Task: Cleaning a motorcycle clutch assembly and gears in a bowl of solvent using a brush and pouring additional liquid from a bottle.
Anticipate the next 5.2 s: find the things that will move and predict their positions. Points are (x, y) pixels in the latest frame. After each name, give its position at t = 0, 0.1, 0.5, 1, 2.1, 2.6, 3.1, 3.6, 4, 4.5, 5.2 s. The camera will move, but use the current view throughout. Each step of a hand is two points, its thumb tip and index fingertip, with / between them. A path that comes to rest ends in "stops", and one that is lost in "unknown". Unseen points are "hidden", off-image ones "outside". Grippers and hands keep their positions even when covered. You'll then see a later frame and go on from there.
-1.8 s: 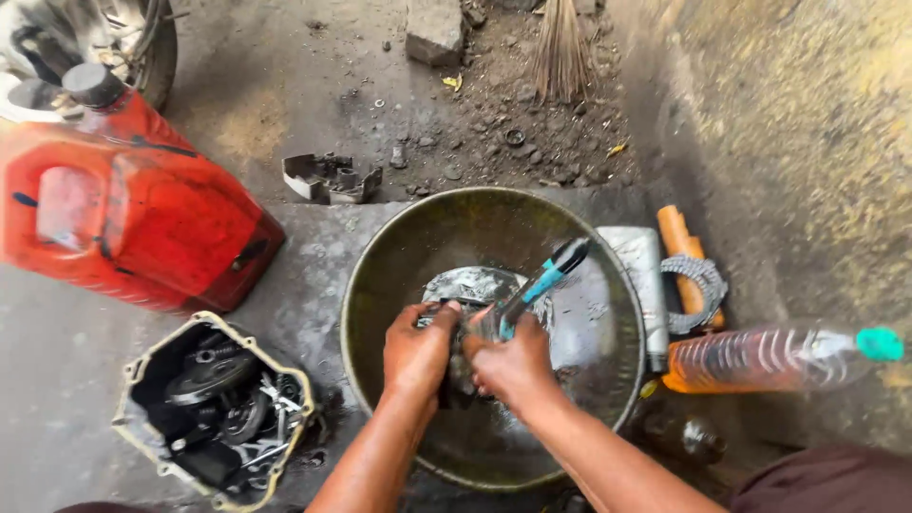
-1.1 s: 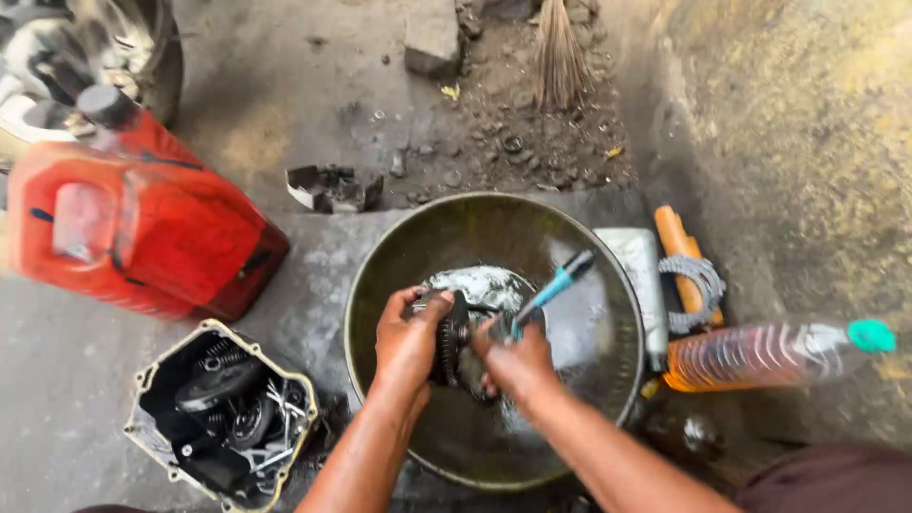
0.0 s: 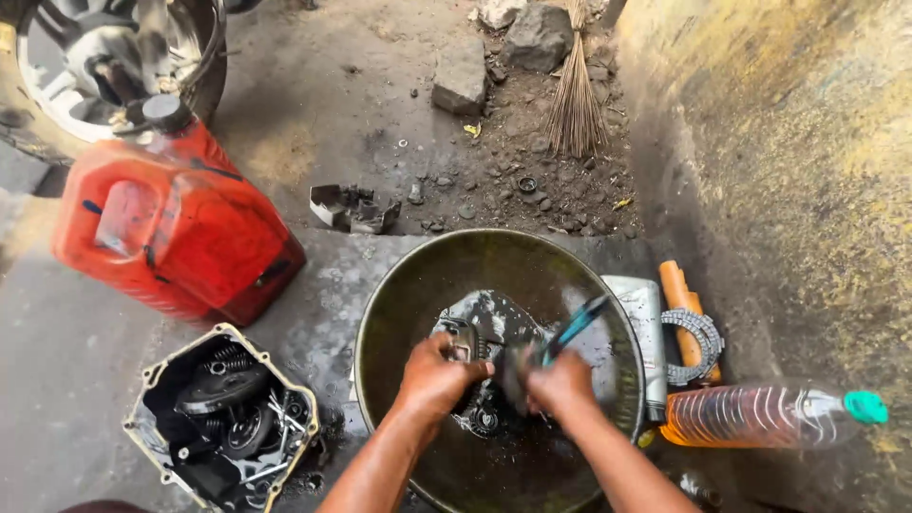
metal clutch basket with ring gear: (467, 363) (476, 362) (485, 374) (491, 371) (486, 374) (480, 377) (479, 375) (475, 365) (474, 377) (484, 378) (484, 374)
paintbrush with teal and black handle: (559, 339) (588, 315) (552, 303) (553, 297) (555, 302) (536, 342) (552, 288) (559, 278) (570, 294) (547, 281) (568, 292)
left hand: (489, 369)/(471, 356) (487, 371)/(469, 337) (487, 392)/(475, 349) (483, 396)/(478, 354) (491, 401)/(483, 346) (512, 386)/(503, 370) (487, 405)/(489, 361) (480, 394)/(487, 369) (493, 386)/(477, 366) (485, 404)/(491, 374) (485, 389)/(469, 354)
right hand: (519, 361)/(549, 365) (516, 355)/(532, 364) (506, 332)/(517, 333) (512, 342)/(521, 330) (510, 348)/(512, 334) (525, 350)/(541, 349) (518, 332)/(530, 334) (529, 314)/(532, 322) (520, 342)/(537, 341) (511, 326)/(537, 327) (519, 347)/(536, 349)

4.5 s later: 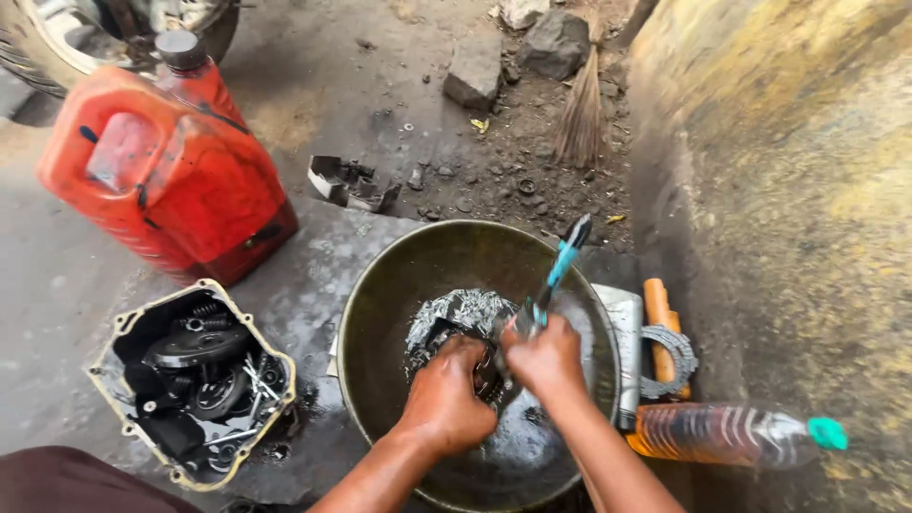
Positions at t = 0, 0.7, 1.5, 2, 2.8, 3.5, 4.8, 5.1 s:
paintbrush with teal and black handle: (549, 288) (565, 302) (551, 295) (537, 286) (527, 344) (550, 287) (545, 312) (563, 313)
left hand: (474, 395)/(483, 367) (473, 381)/(462, 345) (490, 390)/(474, 358) (463, 387)/(465, 364) (499, 372)/(480, 367) (475, 396)/(478, 361) (466, 377)/(461, 352) (467, 379)/(456, 357)
right hand: (507, 324)/(530, 330) (508, 347)/(523, 351) (505, 338)/(509, 338) (498, 333)/(525, 332) (508, 352)/(526, 353) (506, 332)/(523, 333) (495, 328)/(496, 313) (497, 330)/(504, 311)

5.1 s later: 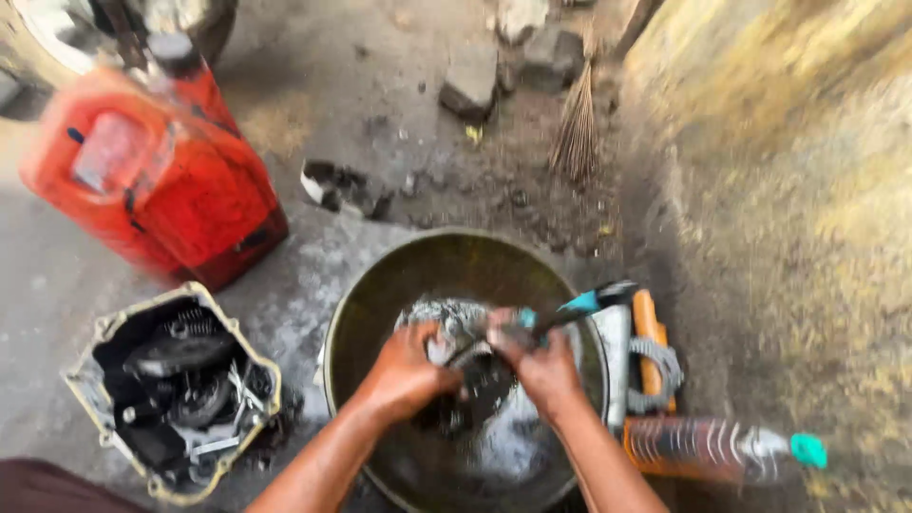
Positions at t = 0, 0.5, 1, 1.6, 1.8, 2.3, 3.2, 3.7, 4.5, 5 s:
metal clutch basket with ring gear: (465, 363) (457, 360) (439, 333) (445, 348) (450, 369) (458, 349) (427, 337) (436, 346) (432, 354) (440, 352)
paintbrush with teal and black handle: (556, 316) (576, 324) (520, 337) (532, 332) (521, 310) (544, 334) (514, 350) (532, 304) (537, 318) (537, 318)
left hand: (458, 381)/(448, 358) (432, 311)/(443, 319) (442, 282)/(434, 303) (418, 292)/(420, 307) (440, 307)/(446, 325) (425, 290)/(441, 307) (408, 280)/(442, 301) (420, 284)/(452, 317) (417, 288)/(451, 324) (416, 281)/(461, 325)
right hand: (490, 332)/(497, 313) (511, 332)/(510, 322) (466, 360)/(467, 350) (486, 363)/(516, 369) (476, 332)/(499, 329) (517, 344)/(512, 344) (499, 357)/(519, 363) (513, 329)/(513, 327) (456, 351)/(459, 349) (458, 349)/(459, 363)

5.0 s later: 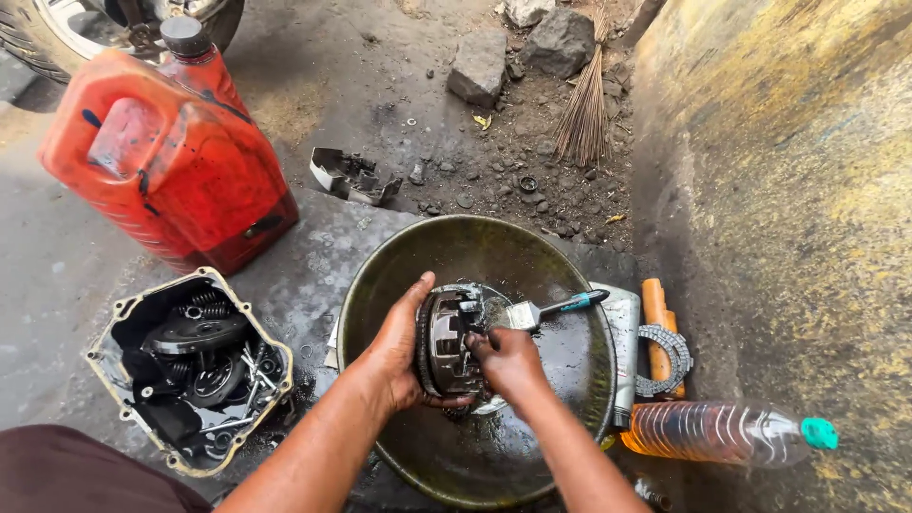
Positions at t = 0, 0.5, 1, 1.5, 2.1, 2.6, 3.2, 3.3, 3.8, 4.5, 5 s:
metal clutch basket with ring gear: (452, 343) (461, 344) (453, 340) (461, 332) (449, 334) (449, 330) (533, 370) (543, 382) (532, 369) (495, 382) (492, 376)
left hand: (427, 273)/(472, 317) (448, 283)/(480, 326) (435, 277)/(470, 308) (430, 272)/(478, 315) (429, 271)/(471, 304) (425, 269)/(469, 303) (503, 283)/(553, 329) (513, 295)/(564, 341) (513, 308)/(544, 312) (466, 311)/(504, 336) (462, 319)/(496, 332)
right hand: (469, 341)/(470, 355) (477, 336)/(475, 336) (471, 337)/(476, 354) (480, 336)/(493, 337) (466, 351)/(465, 356) (466, 348)/(463, 355) (522, 343)/(532, 366) (524, 356)/(534, 371) (519, 371)/(528, 382) (497, 353)/(511, 378) (496, 379)/(490, 374)

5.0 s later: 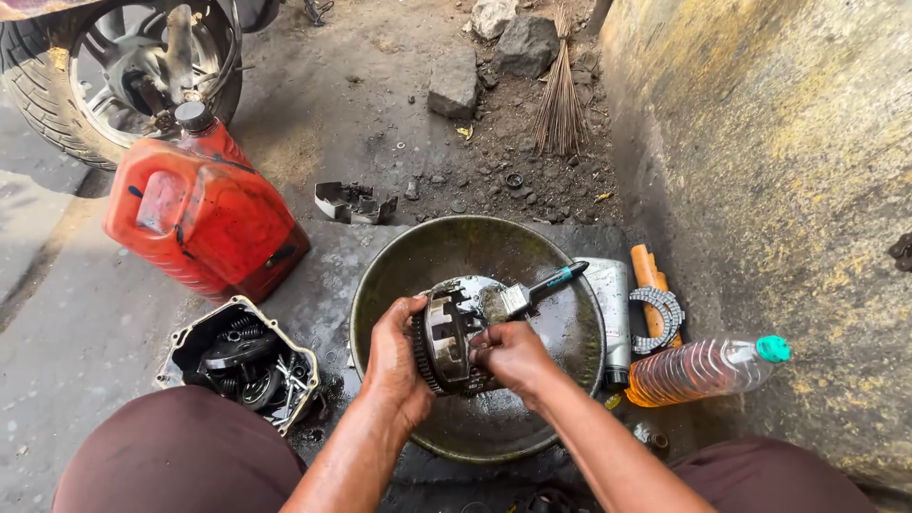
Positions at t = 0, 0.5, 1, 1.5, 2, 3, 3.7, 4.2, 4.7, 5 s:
metal clutch basket with ring gear: (449, 342) (443, 345) (446, 349) (447, 341) (439, 342) (448, 338) (432, 322) (456, 332) stops
paintbrush with teal and black handle: (533, 292) (533, 292) (533, 292) (533, 292) (533, 292) (533, 292) (536, 275) (504, 321) (493, 327) (502, 306)
left hand: (416, 299)/(448, 306) (414, 295)/(447, 308) (408, 284)/(468, 316) (413, 286)/(453, 304) (405, 290)/(437, 300) (411, 289)/(454, 298) (401, 276)/(446, 288) (434, 286)/(471, 307) (425, 285)/(463, 298) (432, 292)/(470, 308)
right hand: (472, 353)/(468, 350) (473, 353)/(467, 348) (476, 346)/(469, 341) (471, 340)/(474, 348) (463, 333)/(471, 349) (470, 316)/(486, 333) (513, 281)/(519, 279) (484, 322)/(475, 309) (481, 338)/(484, 330) (455, 324)/(458, 313)

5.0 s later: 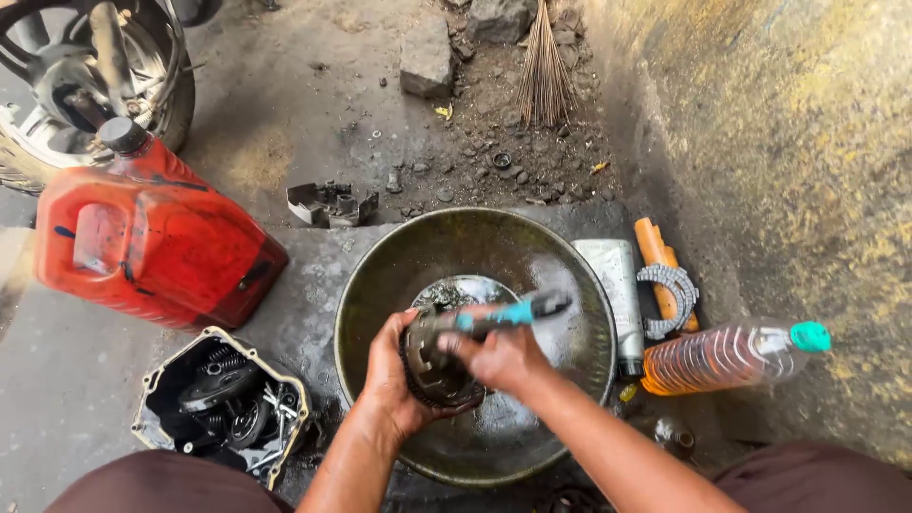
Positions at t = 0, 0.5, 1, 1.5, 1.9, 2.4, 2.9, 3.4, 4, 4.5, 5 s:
metal clutch basket with ring gear: (440, 359) (435, 357) (413, 369) (368, 389) (360, 393) (368, 377) (420, 377) (429, 378) (433, 360) (453, 382) (448, 359)
paintbrush with teal and black handle: (492, 319) (512, 315) (441, 327) stops
small grimy plastic bottle: (670, 433) hidden hidden hidden hidden outside outside outside outside (573, 511) (586, 500)
left hand: (410, 312)/(457, 323) (418, 299)/(433, 306) (382, 313)/(417, 317) (300, 331)/(390, 331) (320, 322)/(379, 354) (350, 306)/(393, 341) (425, 310)/(447, 351) (440, 316)/(455, 346) (458, 352)/(423, 307) (460, 434)/(471, 338) (478, 397)/(443, 302)
right hand: (441, 343)/(444, 328) (530, 342)/(538, 310) (717, 367)/(706, 356) (690, 368)/(703, 335) outside outside/(472, 372) outside/(457, 472) outside/(469, 437) (505, 509)/(490, 439) (529, 499)/(502, 445) (539, 483)/(510, 408)

